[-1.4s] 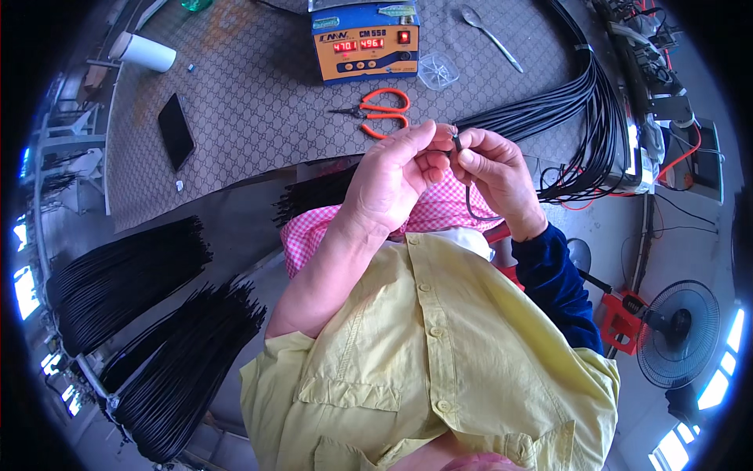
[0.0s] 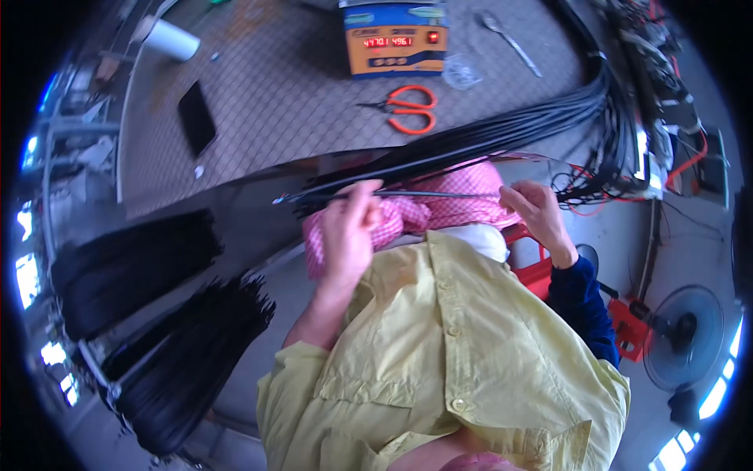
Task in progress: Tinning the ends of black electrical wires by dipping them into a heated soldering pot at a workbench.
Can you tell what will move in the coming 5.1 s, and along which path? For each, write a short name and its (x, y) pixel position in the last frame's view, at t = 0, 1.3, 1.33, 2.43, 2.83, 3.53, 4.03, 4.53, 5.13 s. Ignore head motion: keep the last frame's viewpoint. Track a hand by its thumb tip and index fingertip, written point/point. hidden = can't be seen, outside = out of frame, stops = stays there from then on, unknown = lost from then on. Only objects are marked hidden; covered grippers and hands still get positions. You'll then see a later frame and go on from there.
black cable with stripped ends: (438, 194) (407, 202) (408, 198) (417, 161) (417, 170) (414, 162) (410, 164) (413, 159) (419, 161)
left hand: (355, 187)/(372, 190) (395, 177)/(400, 184) (390, 168)/(400, 179) (373, 148)/(391, 143) (398, 161)/(399, 155) (394, 156)/(396, 145) (389, 156)/(393, 147) (394, 152)/(403, 142) (396, 157)/(397, 149)
right hand: (503, 191)/(505, 201) (415, 211)/(419, 214) (415, 207)/(419, 210) (432, 166)/(431, 179) (433, 172)/(428, 186) (421, 171)/(428, 175) (422, 174)/(426, 176) (425, 166)/(418, 174) (425, 171)/(434, 166)

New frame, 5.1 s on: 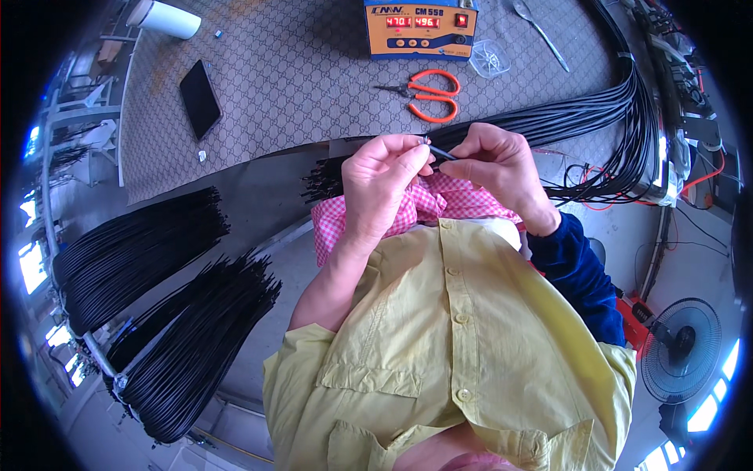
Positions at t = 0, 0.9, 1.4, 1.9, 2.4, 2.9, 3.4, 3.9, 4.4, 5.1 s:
black cable with stripped ends: (444, 154) (439, 143) (439, 152) (439, 153) (449, 143) (448, 137) (457, 135) (449, 138) (447, 138) (541, 153)
left hand: (419, 149)/(421, 140) (408, 131)/(422, 131) (402, 126)/(409, 139) (400, 128)/(411, 141) (403, 124)/(428, 133) (411, 124)/(432, 132) (414, 115)/(439, 126) (413, 113)/(431, 128) (410, 113)/(427, 131) (400, 119)/(419, 125)
right hand: (449, 165)/(459, 160) (442, 155)/(449, 155) (443, 165)/(450, 162) (444, 165)/(450, 161) (459, 150)/(448, 159) (460, 145)/(450, 154) (473, 137)/(460, 154) (466, 141)/(453, 152) (464, 141)/(451, 154) (509, 87)/(507, 84)

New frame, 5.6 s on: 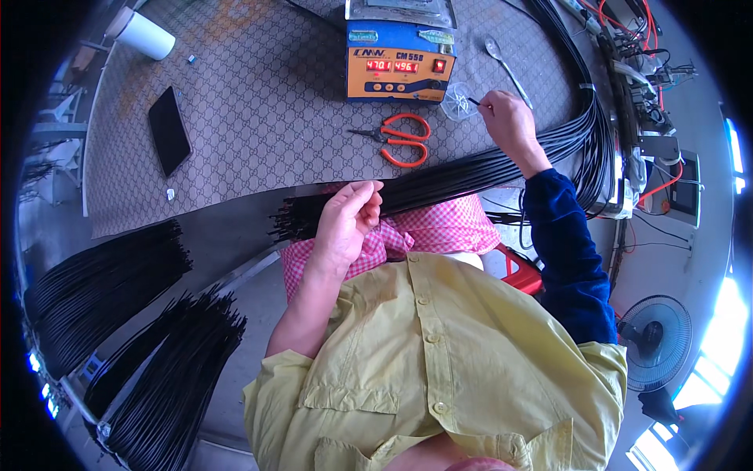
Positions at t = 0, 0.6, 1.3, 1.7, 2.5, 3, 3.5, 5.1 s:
black cable with stripped ends: (521, 200) (527, 203) (545, 169) (518, 120) (508, 111) (511, 113) (510, 110) (531, 111)
right hand: (484, 106)/(487, 103) (491, 102)/(494, 102) (495, 66)/(495, 62) outside outside outside outside outside

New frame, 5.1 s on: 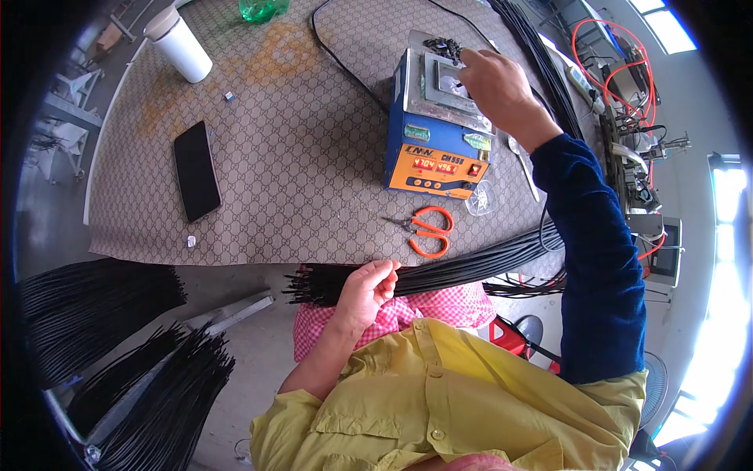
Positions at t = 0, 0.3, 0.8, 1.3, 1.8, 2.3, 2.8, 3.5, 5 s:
black cable with stripped ends: (544, 217) (544, 216) (543, 216) (542, 216) (516, 223) (496, 255) (494, 271) (495, 269) (516, 206)
right hand: (472, 79)/(472, 81) (475, 78)/(475, 78) (478, 81)/(478, 81) (474, 79)/(473, 80) (486, 143)/(484, 135) (474, 200)/(477, 194) (463, 210)/(468, 206) (471, 201)/(468, 195) (480, 94)/(477, 89)

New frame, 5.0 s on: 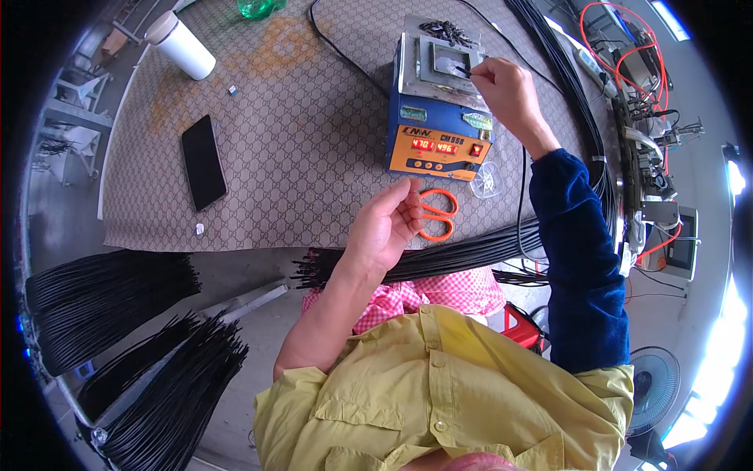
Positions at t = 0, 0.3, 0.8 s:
black cable with stripped ends: (522, 188) (521, 184) (506, 224)
left hand: (402, 181)/(415, 185) (405, 180)/(419, 184) (420, 176)/(437, 178)
right hand: (480, 74)/(477, 70) (484, 85)/(480, 82) (490, 147)/(478, 142)

